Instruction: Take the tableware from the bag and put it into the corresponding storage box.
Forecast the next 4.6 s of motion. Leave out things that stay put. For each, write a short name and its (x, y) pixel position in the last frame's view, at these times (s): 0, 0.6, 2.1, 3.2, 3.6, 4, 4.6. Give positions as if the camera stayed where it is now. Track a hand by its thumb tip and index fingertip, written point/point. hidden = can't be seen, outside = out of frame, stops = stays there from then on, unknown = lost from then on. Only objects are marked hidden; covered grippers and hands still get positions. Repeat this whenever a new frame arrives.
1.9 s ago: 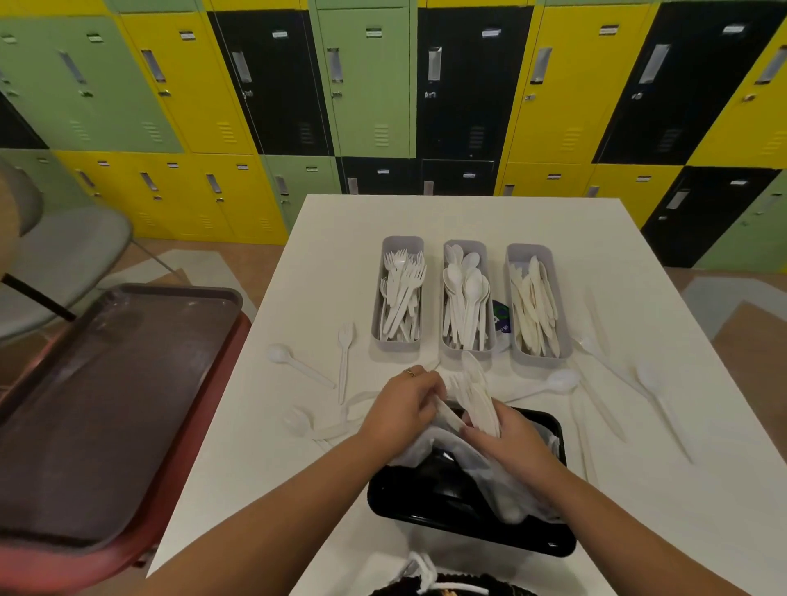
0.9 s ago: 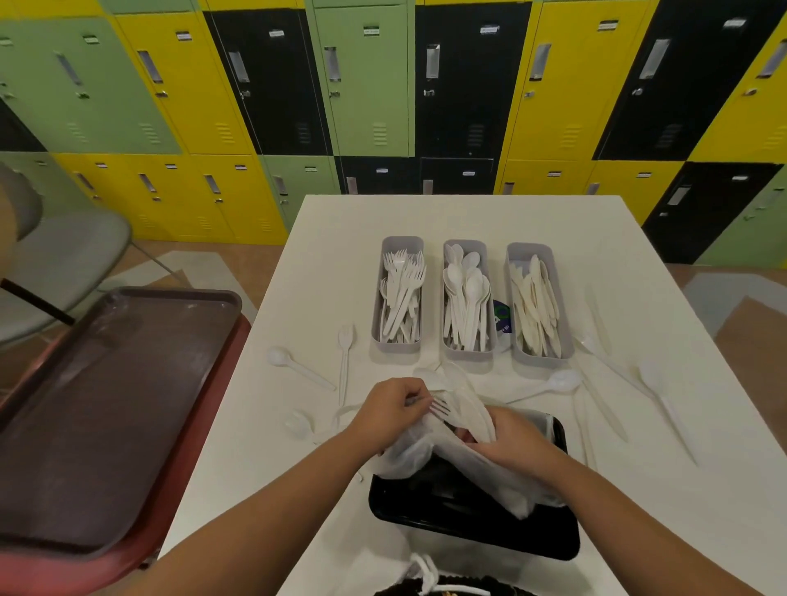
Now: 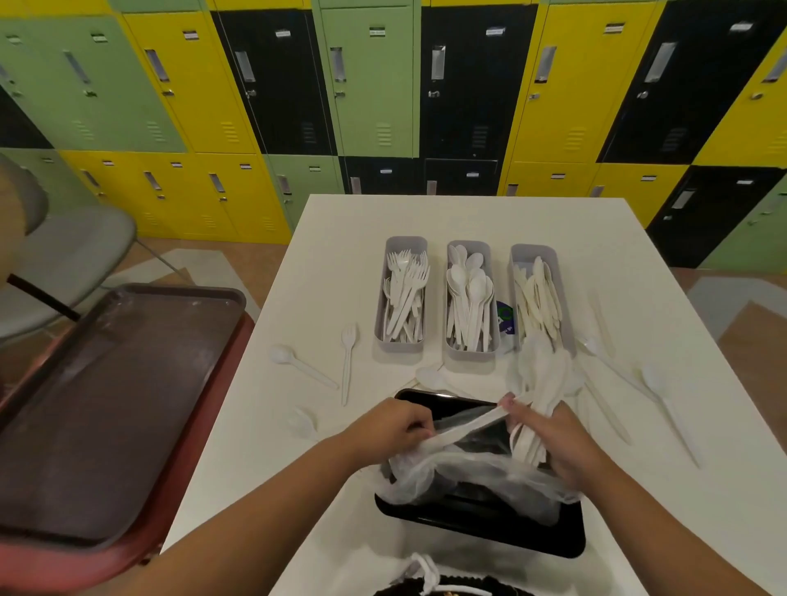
bunch of white plastic cutlery: (539, 399) (547, 365) (516, 306) (549, 308) (577, 302) (568, 306) (566, 301)
left hand: (425, 427)/(428, 436) (460, 346)/(479, 357) (499, 295)/(504, 310) (526, 299)/(530, 307) (552, 273)/(537, 275) (546, 311)/(547, 311) (557, 287)/(561, 301)
right hand: (502, 400)/(503, 405) (515, 346)/(507, 351) (503, 309)/(499, 288) (558, 303)/(547, 293) (566, 293)/(560, 280) (564, 298)/(555, 293) (556, 285)/(551, 275)

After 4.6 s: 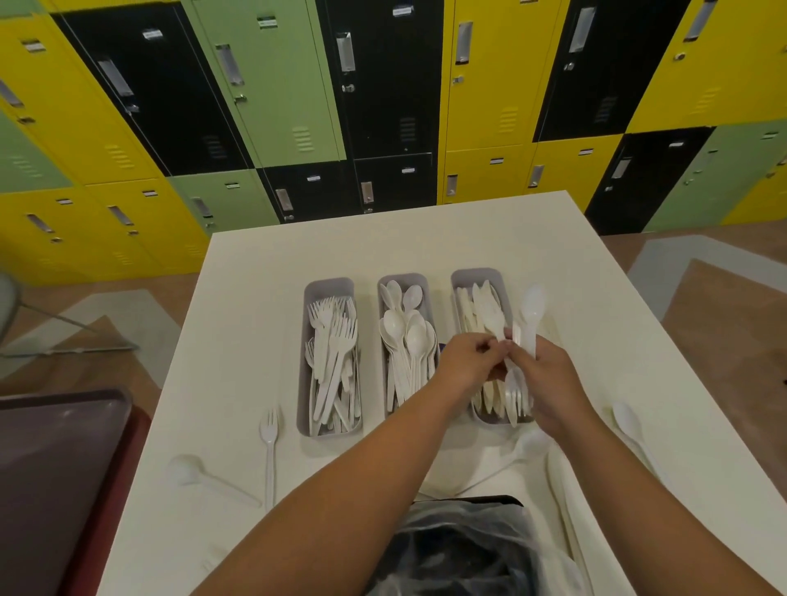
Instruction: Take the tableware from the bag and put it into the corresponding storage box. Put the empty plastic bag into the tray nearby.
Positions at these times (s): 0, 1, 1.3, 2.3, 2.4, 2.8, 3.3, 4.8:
translucent plastic bag: (465, 551) (465, 551) (465, 551) (465, 551) (465, 551) (465, 551) (465, 551) (459, 533)
bunch of white plastic cutlery: (519, 356) (401, 371) (399, 367) (397, 355) (395, 356) (394, 350) (408, 361) hidden
left hand: (506, 340)/(513, 357) (374, 333)/(373, 351) (357, 333)/(350, 342) (326, 354)/(332, 363) (326, 340)/(325, 337) (355, 332)/(350, 342) (331, 340)/(318, 325) outside/(400, 578)
right hand: (505, 338)/(497, 325) (390, 355)/(371, 364) (382, 360)/(365, 364) (388, 347)/(373, 347) (386, 346)/(373, 344) (388, 360)/(368, 364) (411, 357)/(414, 368) outside/(397, 576)

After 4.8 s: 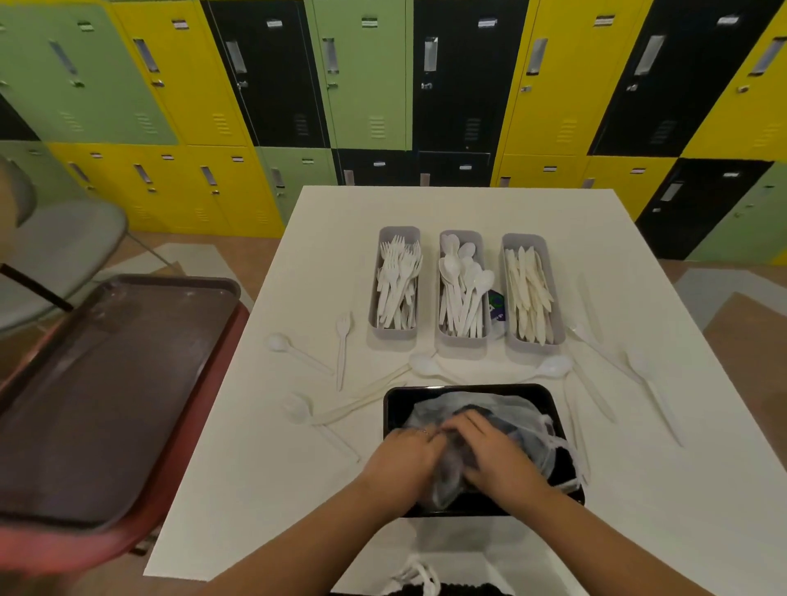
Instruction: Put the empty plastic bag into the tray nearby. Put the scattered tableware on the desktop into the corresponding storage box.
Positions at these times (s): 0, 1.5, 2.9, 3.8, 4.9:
translucent plastic bag: (480, 436) (309, 405) (107, 401) (111, 394) (111, 394)
black rectangular plastic tub: (482, 450) (325, 397) (138, 411) (114, 407) (114, 407)
white plastic spoon: (317, 424) (317, 424) hidden (301, 423) (281, 405)
left hand: (429, 462)/(438, 430) (227, 431)/(232, 404) (66, 479)/(5, 480) (295, 401)/(275, 398) (268, 345)/(279, 355)
right hand: (451, 459)/(437, 424) (363, 365)/(367, 328) (168, 356)/(177, 316) (331, 413)/(329, 388) (344, 351)/(342, 354)

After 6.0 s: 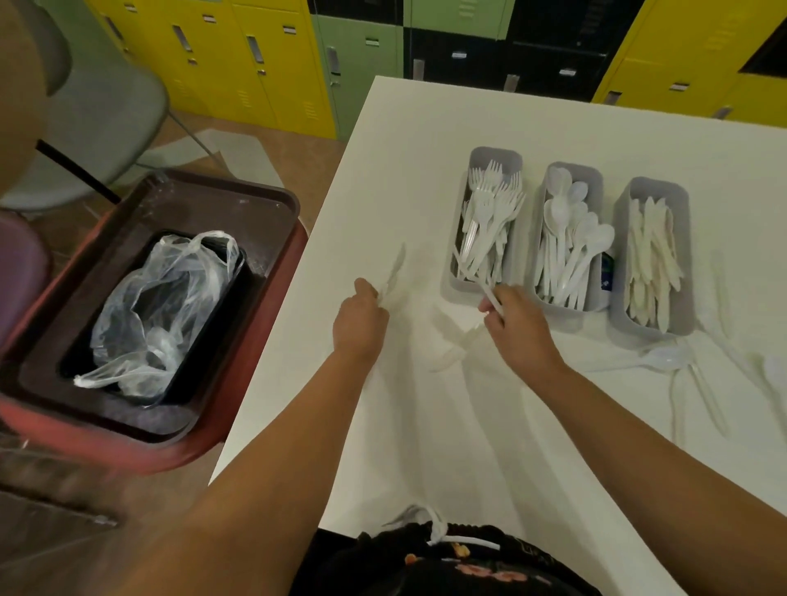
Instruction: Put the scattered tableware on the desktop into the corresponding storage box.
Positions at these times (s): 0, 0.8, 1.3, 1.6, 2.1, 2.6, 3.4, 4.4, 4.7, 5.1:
white plastic spoon: (389, 283) (393, 304) (392, 302) (505, 304) hidden hidden hidden hidden hidden hidden
white plastic fork: (480, 285) (453, 337) (461, 319) (550, 305) hidden hidden hidden hidden hidden hidden
white plastic spoon: (384, 295) (394, 314) (392, 309) (500, 310) hidden hidden hidden hidden hidden hidden
cream plastic knife: (457, 353) (464, 340) (466, 323) hidden hidden hidden hidden hidden hidden hidden
white plastic spoon: hidden hidden (467, 321) (558, 305) (664, 357) (712, 403) (721, 349) outside outside (732, 330)
white plastic spoon: (639, 361) (639, 361) (639, 361) (639, 361) (646, 361) (653, 361) (672, 325) (704, 329) (709, 324) (686, 307)
white plastic fork: (678, 406) (678, 406) (678, 406) (678, 406) (662, 393) (647, 381) hidden hidden hidden hidden
white plastic spoon: (777, 379) (777, 379) (777, 379) (777, 379) (777, 379) (777, 379) (777, 379) outside outside (718, 331)
white plastic fork: (732, 354) (732, 354) (732, 354) (732, 354) (732, 354) (732, 354) (732, 354) (732, 354) (732, 354) (729, 329)
left hand: (372, 308)/(370, 298) (398, 317)/(403, 317) (399, 315)/(405, 321) (520, 322)/(511, 329) (596, 353)/(592, 343) (617, 375)/(628, 353) (678, 344)/(670, 330) (712, 349)/(708, 344) (726, 332)/(733, 328) (703, 317)/(696, 322)
right hand: (492, 310)/(482, 305) (482, 344)/(462, 320) (466, 325)/(473, 305) (518, 308)/(517, 312) (648, 363)/(650, 371) (685, 423)/(711, 434) (690, 370)/(714, 367) (768, 395)/outside (785, 371)/outside (724, 349)/(731, 350)

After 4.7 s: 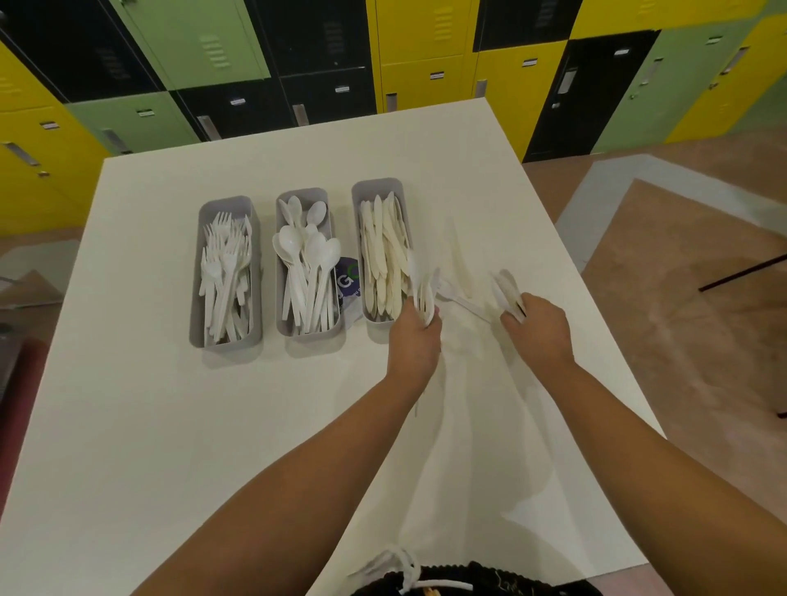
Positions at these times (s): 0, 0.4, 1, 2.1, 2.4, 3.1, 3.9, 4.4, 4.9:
white plastic spoon: (510, 297) (458, 295) (459, 246) hidden hidden hidden hidden hidden hidden
white plastic spoon: (425, 301) (403, 294) (393, 273) (336, 282) (327, 282) (233, 306) (260, 282) hidden hidden
white plastic spoon: (513, 297) (460, 295) (460, 246) (404, 251) (360, 258) hidden hidden hidden hidden
white plastic fork: (465, 305) (453, 295) (457, 250) hidden hidden hidden hidden hidden hidden
cream plastic knife: (459, 258) (459, 258) (456, 235) (415, 248) hidden hidden hidden hidden hidden
left hand: (436, 305)/(437, 300) (413, 299)/(412, 305) (402, 280)/(404, 280) (349, 291)/(348, 300) (341, 288)/(344, 301) (259, 319)/(267, 337) (273, 320)/(276, 348) (258, 317)/(269, 341) (287, 292)/(300, 320)
right hand: (508, 312)/(521, 325) (466, 311)/(474, 308) (455, 269)/(469, 263) (393, 270)/(406, 278) (342, 276)/(351, 282) (310, 248)/(324, 258) (276, 240)/(288, 253) (306, 239)/(324, 254) (286, 286)/(289, 290)

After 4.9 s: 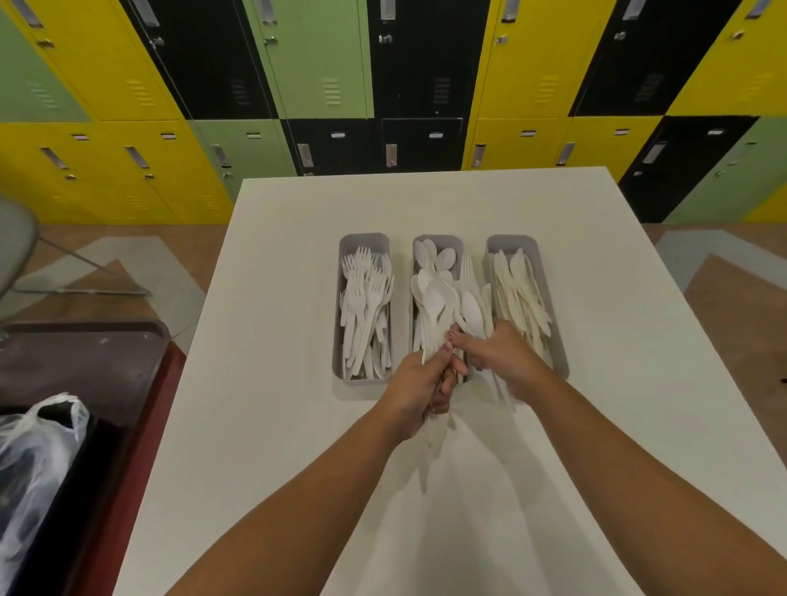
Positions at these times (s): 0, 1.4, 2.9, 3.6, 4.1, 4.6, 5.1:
left hand: (449, 340)/(465, 373) (365, 287)/(379, 285) (363, 297)/(332, 269) (337, 230)/(338, 242) (378, 287)/(358, 267) (431, 313)/(418, 307) (414, 282)/(422, 289)
right hand: (447, 335)/(453, 340) (475, 285)/(479, 299) (400, 345)/(388, 354) (408, 342)/(400, 346) (415, 329)/(397, 322) (416, 326)/(400, 321) (467, 315)/(451, 312)

